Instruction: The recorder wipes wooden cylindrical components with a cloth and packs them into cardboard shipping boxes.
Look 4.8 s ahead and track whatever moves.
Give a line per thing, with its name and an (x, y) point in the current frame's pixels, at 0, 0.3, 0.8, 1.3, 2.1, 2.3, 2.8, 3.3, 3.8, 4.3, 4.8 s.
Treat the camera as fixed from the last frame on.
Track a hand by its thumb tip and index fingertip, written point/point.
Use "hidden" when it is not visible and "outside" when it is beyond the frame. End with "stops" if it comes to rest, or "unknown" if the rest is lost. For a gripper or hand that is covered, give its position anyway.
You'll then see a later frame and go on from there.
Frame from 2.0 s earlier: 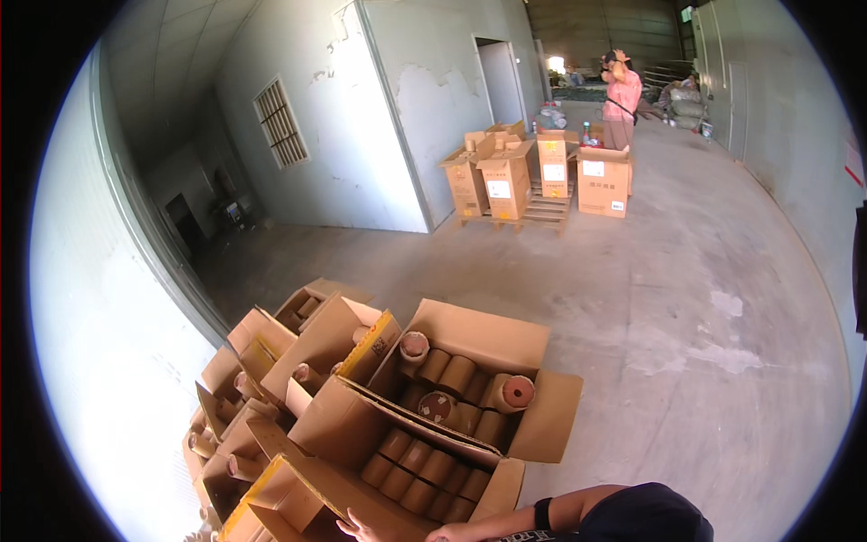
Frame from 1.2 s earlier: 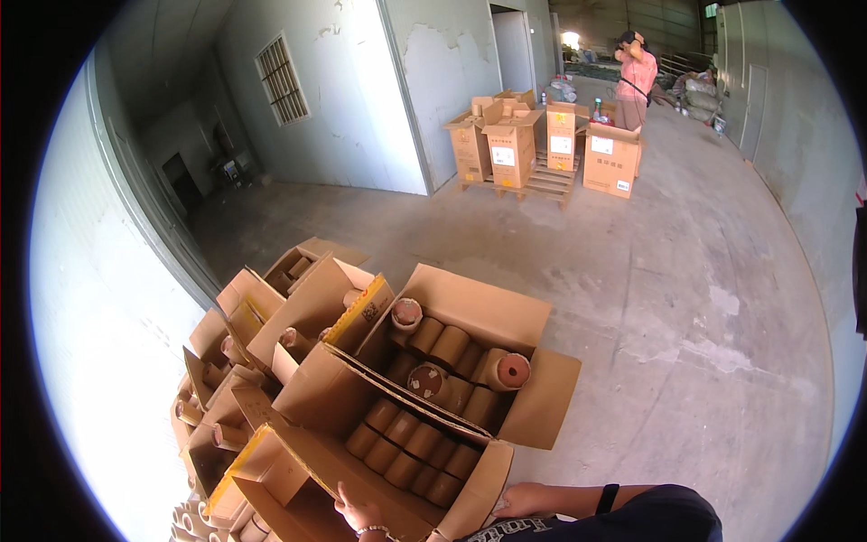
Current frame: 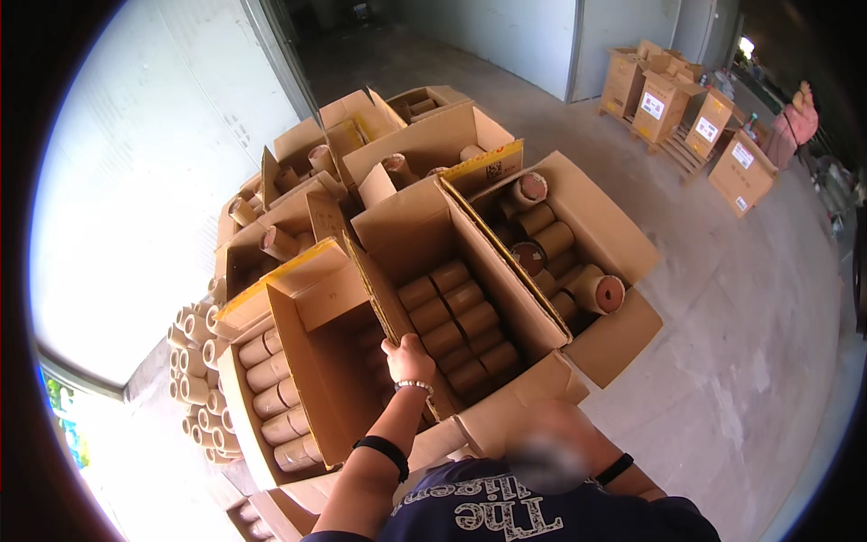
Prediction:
beige wiping cloth: hidden hidden hidden hidden hidden hidden hidden (486, 326) (458, 344) (459, 246) (407, 296)
tan cylinder with reddish ends: hidden hidden hidden hidden (473, 364) (466, 370) (455, 348) (430, 299) (419, 339) (427, 354) (413, 341)
left hand: (415, 353)/(414, 338) (418, 351)/(417, 341) (418, 362)/(413, 351) (423, 365)/(420, 350) (422, 379)/(420, 362) (425, 377)/(422, 362) (420, 363)/(417, 354) (445, 345)/(384, 306) (450, 366)/(386, 311) (453, 387)/(388, 323) (439, 370)/(379, 324)
right hand: (529, 428)/(544, 418) (518, 422)/(535, 413) (505, 386)/(511, 401) (475, 352)/(475, 355) (462, 364)/(460, 366) (461, 363)/(460, 362) (459, 346)/(460, 335) (458, 327)/(450, 295) (452, 369)/(409, 336) (461, 247)/(448, 200) (416, 299)/(398, 290)

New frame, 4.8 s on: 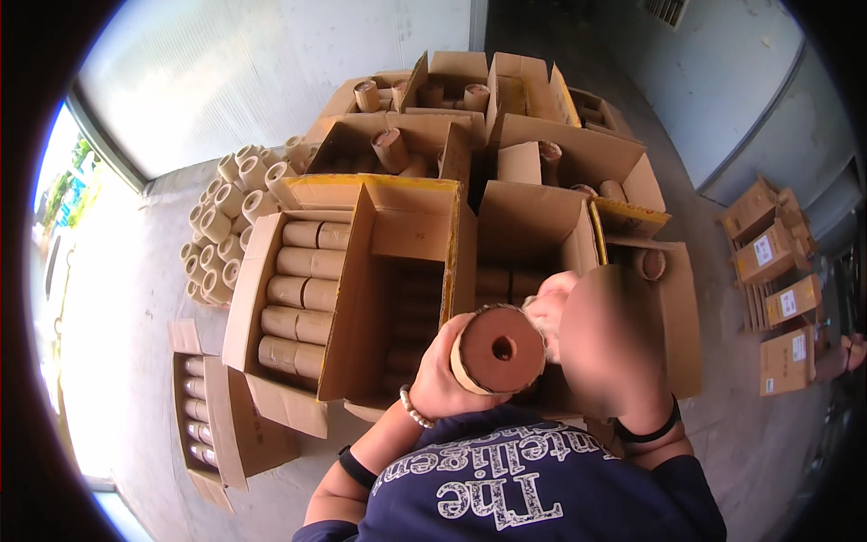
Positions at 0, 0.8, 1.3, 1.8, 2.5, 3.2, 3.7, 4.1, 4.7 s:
beige wiping cloth: (542, 320) (538, 338) (505, 352) (533, 369) (537, 388) (565, 386) (568, 373) (554, 373) (661, 424)
tan cylinder with reddish ends: (499, 350) (442, 318) (447, 322) (395, 313) (407, 339) (412, 338) (415, 338) hidden hidden
tan cylinder with reddish ends: hidden hidden hidden hidden (527, 333) (530, 340) (532, 345) (541, 318) (541, 353)
left hand: (509, 395)/(481, 316) (393, 313)/(462, 298) (409, 323)/(469, 311) (405, 339)/(375, 315) (421, 329)/(418, 332) (421, 351)/(413, 343) (438, 358)/(418, 347) (420, 285)/(398, 260) (536, 407)/(545, 322)
right hand: (546, 327)/(540, 311) (532, 340)/(538, 318) (501, 358)/(492, 351) (531, 371)/(529, 354) (530, 371)/(541, 367) (531, 380)/(531, 370) (545, 360)/(542, 354) (536, 360)/(544, 337) (642, 438)/(664, 368)

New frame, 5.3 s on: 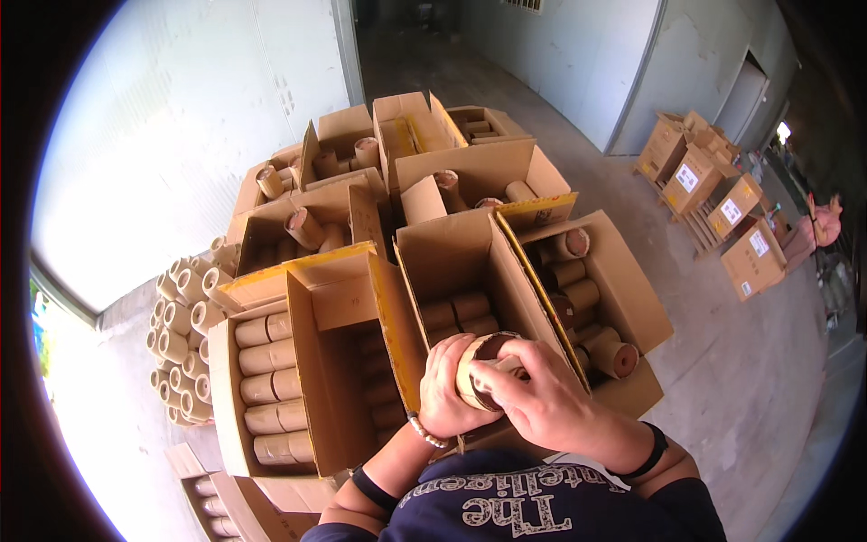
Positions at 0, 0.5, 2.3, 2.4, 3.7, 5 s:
beige wiping cloth: (507, 369) (528, 368) (451, 363) (454, 365) (493, 352) (433, 377)
tan cylinder with reddish ends: (489, 371) (487, 373) (449, 341) (449, 344) (446, 348) (416, 345)
left hand: (508, 391)/(475, 341) (500, 388)/(466, 337) (402, 340)/(455, 323) (403, 339)/(453, 325) (407, 338)/(460, 327) (381, 348)/(421, 331)
right hand: (496, 393)/(492, 377) (528, 371)/(528, 359) (464, 380)/(455, 361) (466, 385)/(456, 368) (495, 365)/(491, 348) (449, 375)/(434, 364)

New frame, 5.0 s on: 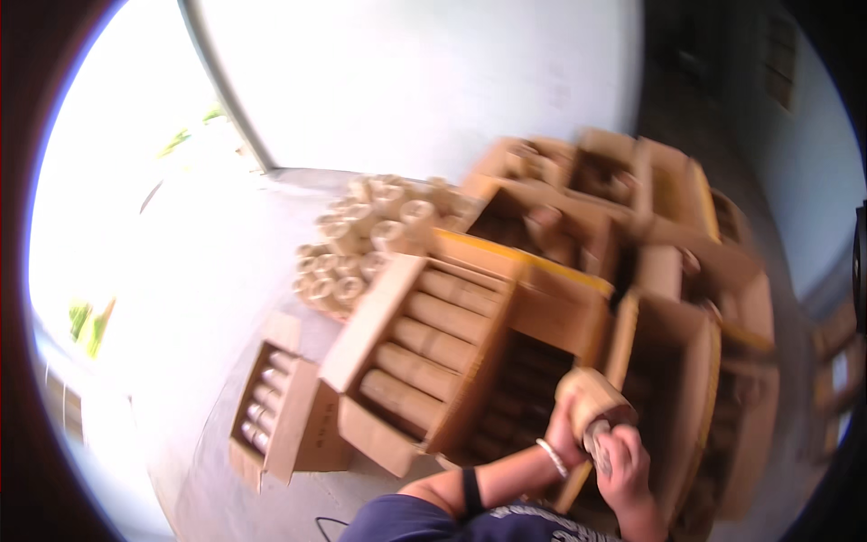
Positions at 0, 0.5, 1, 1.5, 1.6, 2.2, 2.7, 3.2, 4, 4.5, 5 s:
beige wiping cloth: (597, 444) (610, 434) (600, 462) (602, 473) (603, 474) (663, 438) (642, 425) (592, 450) (576, 422) (603, 439) (651, 467)
tan cylinder with reddish ends: (595, 405) (577, 394) (501, 365) (523, 394) (520, 404) hidden hidden hidden hidden hidden hidden
tan cylinder with reddish ends: hidden hidden hidden hidden hidden hidden hidden (572, 414) (581, 410) (654, 421) (644, 470)
left hand: (567, 389)/(605, 394) (554, 374)/(589, 386) (497, 358)/(502, 359) (525, 389)/(513, 389) (521, 397)/(514, 399) (537, 443)/(530, 447) (500, 458)/(492, 460) (509, 444)/(499, 443) (498, 413)/(490, 408) (550, 371)/(544, 353) (614, 508)/(668, 418)
right hand: (608, 450)/(609, 436) (612, 442)/(614, 424) (599, 468)/(605, 451) (598, 472)/(605, 461) (599, 476)/(606, 464) (654, 443)/(658, 428) (638, 426)/(642, 419) (608, 424)/(599, 435) (593, 403)/(583, 408) (638, 434)/(673, 420) (622, 501)/(695, 442)

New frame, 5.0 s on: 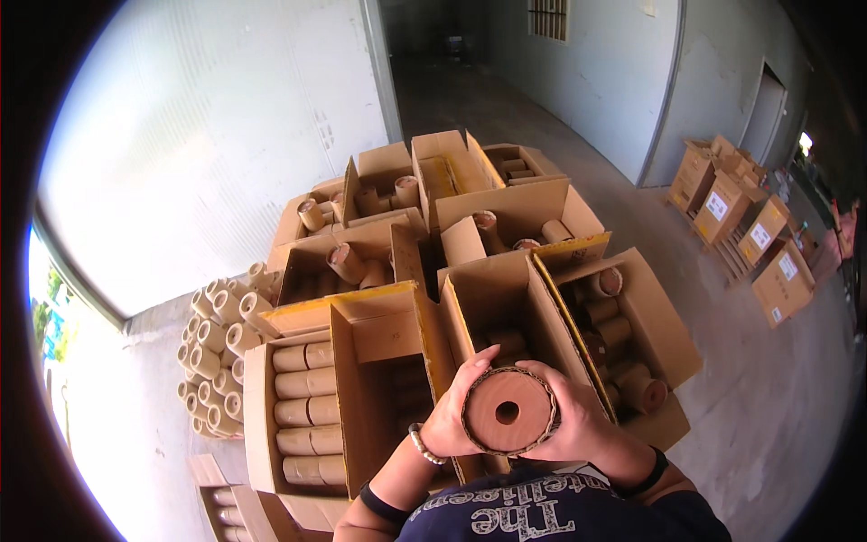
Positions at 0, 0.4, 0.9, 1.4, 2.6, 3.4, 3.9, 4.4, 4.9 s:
beige wiping cloth: (537, 400) (604, 395) (501, 405) (510, 413) (585, 372) (466, 420) (497, 407) (506, 409) (491, 407)
tan cylinder with reddish ends: (508, 409) (495, 419) (492, 410) (483, 407) (456, 394) (457, 394) (463, 396) (464, 390) (464, 389)
left hand: (516, 452)/(489, 358) (512, 452)/(470, 379) (512, 424)/(458, 378) (498, 417)/(447, 377) (410, 389)/(461, 371) (413, 389)/(461, 374) (424, 383)/(480, 375) (422, 378)/(478, 368) (421, 377)/(474, 365)
right hand: (512, 444)/(530, 362) (590, 390)/(597, 344) (506, 428)/(486, 402) (521, 429)/(514, 417) (581, 369)/(583, 340) (477, 430)/(464, 415) (503, 417)/(497, 405) (508, 416)/(503, 399) (497, 421)/(496, 416)

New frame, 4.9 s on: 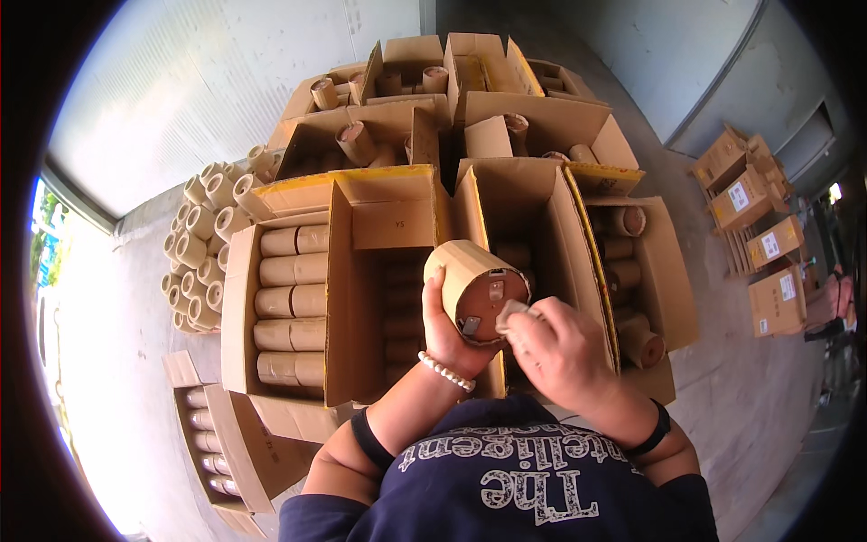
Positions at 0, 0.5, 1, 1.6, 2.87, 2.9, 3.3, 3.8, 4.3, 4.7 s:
beige wiping cloth: (511, 317) (493, 308) (499, 342) (491, 311) (519, 322) (521, 319) (491, 334) (483, 328) (515, 326) (464, 331)
tan cylinder with reddish ends: (477, 291) (481, 290) (474, 288) (486, 290) (486, 304) (487, 303) (485, 297) (470, 293) (461, 299) (462, 293)
left hand: (431, 269)/(492, 266) (439, 269)/(502, 269) (426, 267)/(486, 261) (439, 268)/(507, 268) (455, 282)/(509, 286) (456, 282)/(510, 286) (444, 276)/(501, 276) (423, 273)/(483, 269) (422, 279)/(477, 278) (418, 275)/(476, 273)
right hand: (514, 335)/(515, 329) (501, 316)/(502, 301) (504, 346)/(504, 334) (505, 322)/(498, 311) (518, 324)/(526, 311) (521, 322)/(531, 310) (503, 345)/(500, 333) (492, 347)/(484, 334) (521, 338)/(515, 330) (472, 341)/(474, 334)

